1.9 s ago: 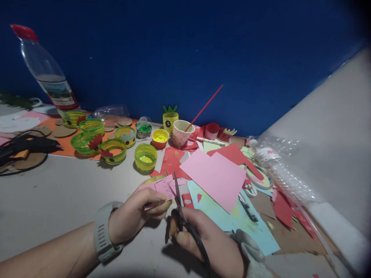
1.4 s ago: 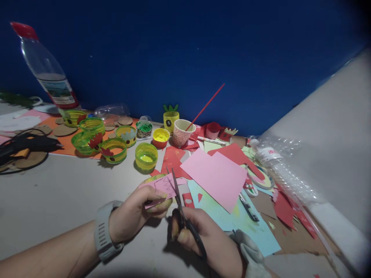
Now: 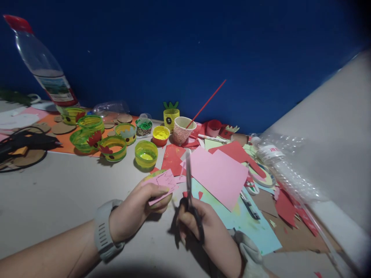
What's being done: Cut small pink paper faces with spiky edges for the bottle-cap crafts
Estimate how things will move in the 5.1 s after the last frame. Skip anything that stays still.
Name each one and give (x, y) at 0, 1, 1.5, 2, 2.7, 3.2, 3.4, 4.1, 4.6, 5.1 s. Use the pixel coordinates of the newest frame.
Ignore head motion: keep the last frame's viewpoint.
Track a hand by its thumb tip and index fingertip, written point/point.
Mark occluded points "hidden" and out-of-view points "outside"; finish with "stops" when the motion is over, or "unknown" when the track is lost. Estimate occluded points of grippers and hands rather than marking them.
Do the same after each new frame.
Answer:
black-handled scissors: (190, 197) (199, 188) (219, 197) (206, 204) (185, 201) (181, 207) stops
small pink paper with zigzag drawing: (164, 184) (179, 184) (188, 196) (176, 205) (168, 177) (168, 181) (168, 182) (169, 188) stops
left hand: (173, 187)/(154, 204) (177, 193)/(183, 188) (187, 205)/(197, 206) (183, 188)/(185, 198) (168, 173)/(172, 177) unknown
right hand: (174, 210)/(181, 223) (189, 198)/(182, 217) (185, 199)/(187, 207) (178, 204)/(184, 215) (176, 223)/(169, 223) (183, 243)/(170, 242) (181, 246)/(168, 241) (179, 237)/(174, 241) (176, 238)/(174, 240) (178, 237)/(175, 237)

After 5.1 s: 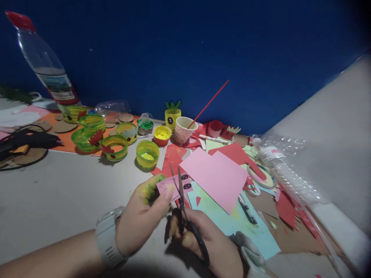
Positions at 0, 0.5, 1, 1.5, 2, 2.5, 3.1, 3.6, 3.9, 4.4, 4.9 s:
left hand: (172, 183)/(179, 178) (173, 182)/(182, 182) (171, 183)/(176, 194) (172, 181)/(181, 186) (172, 185)/(185, 184) (173, 185)/(183, 184) (174, 184)/(182, 183) (170, 182)/(177, 196) (170, 182)/(172, 200) stops
right hand: (181, 238)/(177, 237) (181, 237)/(178, 238) (179, 240)/(178, 240) (178, 244)/(180, 242) (177, 233)/(180, 236) (175, 233)/(180, 238) (177, 236)/(180, 239) (176, 238)/(180, 241) (176, 236)/(179, 240) stops

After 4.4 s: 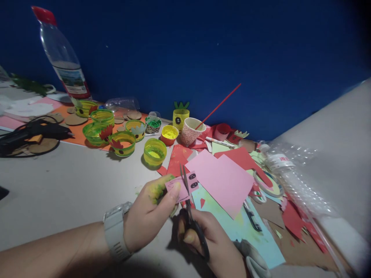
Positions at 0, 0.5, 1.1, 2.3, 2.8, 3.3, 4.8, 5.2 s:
left hand: (180, 183)/(177, 201) (180, 183)/(178, 200) (178, 182)/(176, 200) (187, 182)/(167, 201) (186, 183)/(168, 205) (186, 184)/(169, 205) (189, 188)/(180, 202) (190, 188)/(180, 204)
right hand: (183, 234)/(184, 239) (183, 233)/(184, 240) (185, 237)/(185, 242) (189, 238)/(183, 240) (190, 242)/(186, 239) (191, 244)/(183, 242) (192, 237)/(183, 236) (192, 238)/(183, 236)

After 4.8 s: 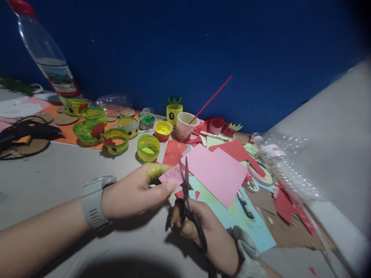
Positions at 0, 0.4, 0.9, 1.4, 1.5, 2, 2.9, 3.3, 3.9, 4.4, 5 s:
left hand: (179, 180)/(171, 194) (180, 180)/(171, 196) (180, 178)/(171, 193) (180, 173)/(169, 192) (181, 174)/(171, 192) (180, 174)/(172, 192) (180, 171)/(166, 190) (179, 174)/(163, 192) (179, 175)/(165, 194) (179, 175)/(163, 193) (177, 172)/(162, 192)

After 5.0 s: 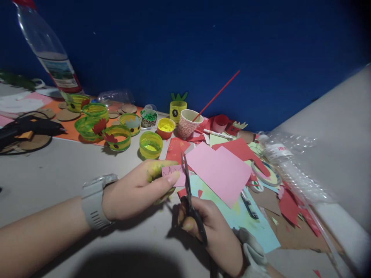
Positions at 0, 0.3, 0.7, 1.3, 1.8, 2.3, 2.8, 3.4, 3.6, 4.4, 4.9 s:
small pink paper with zigzag drawing: (174, 175) (174, 175) (173, 172) (170, 165) (178, 160) (179, 160) (182, 165) (182, 169) (183, 168) (185, 169) (191, 167)
left hand: (181, 170)/(166, 191) (182, 171)/(167, 191) (182, 168)/(165, 189) (180, 166)/(174, 183) (185, 166)/(173, 186) (183, 162)/(171, 182) (183, 169)/(167, 190) (184, 176)/(162, 192) (185, 173)/(170, 190) (184, 177)/(169, 192) (186, 168)/(171, 183)
right hand: (183, 224)/(183, 226) (182, 225)/(183, 227) (182, 224)/(183, 228) (182, 229)/(183, 229) (185, 224)/(184, 228) (184, 224)/(181, 227) (183, 229)/(180, 230) (184, 234)/(178, 234) (186, 234)/(178, 235) (187, 234)/(179, 235) (186, 228)/(181, 232)

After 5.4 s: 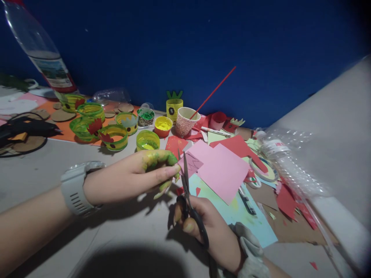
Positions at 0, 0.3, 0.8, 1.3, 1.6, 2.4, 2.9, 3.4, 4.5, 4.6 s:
black-handled scissors: (187, 193) (187, 191) (187, 190) (187, 190) (188, 190) (188, 193) (188, 208) (225, 187) (198, 182) (195, 183)
small pink paper with zigzag drawing: (190, 164) (189, 162) (192, 162) (193, 162) (193, 162) (191, 159) (171, 143) (187, 193) (175, 175) (174, 175)
left hand: (181, 168)/(167, 180) (179, 166)/(171, 176) (182, 164)/(176, 171) (181, 165)/(170, 176) (180, 165)/(176, 172) (181, 160)/(175, 172) (165, 148)/(164, 159) (184, 189)/(187, 195) (183, 175)/(185, 188) (181, 173)/(183, 185)
right hand: (182, 226)/(180, 226) (180, 219)/(179, 221) (181, 216)/(181, 220) (181, 215)/(182, 220) (180, 215)/(181, 219) (185, 222)/(179, 222) (192, 243)/(179, 226) (188, 183)/(192, 195) (189, 188)/(183, 201) (187, 192)/(182, 203)

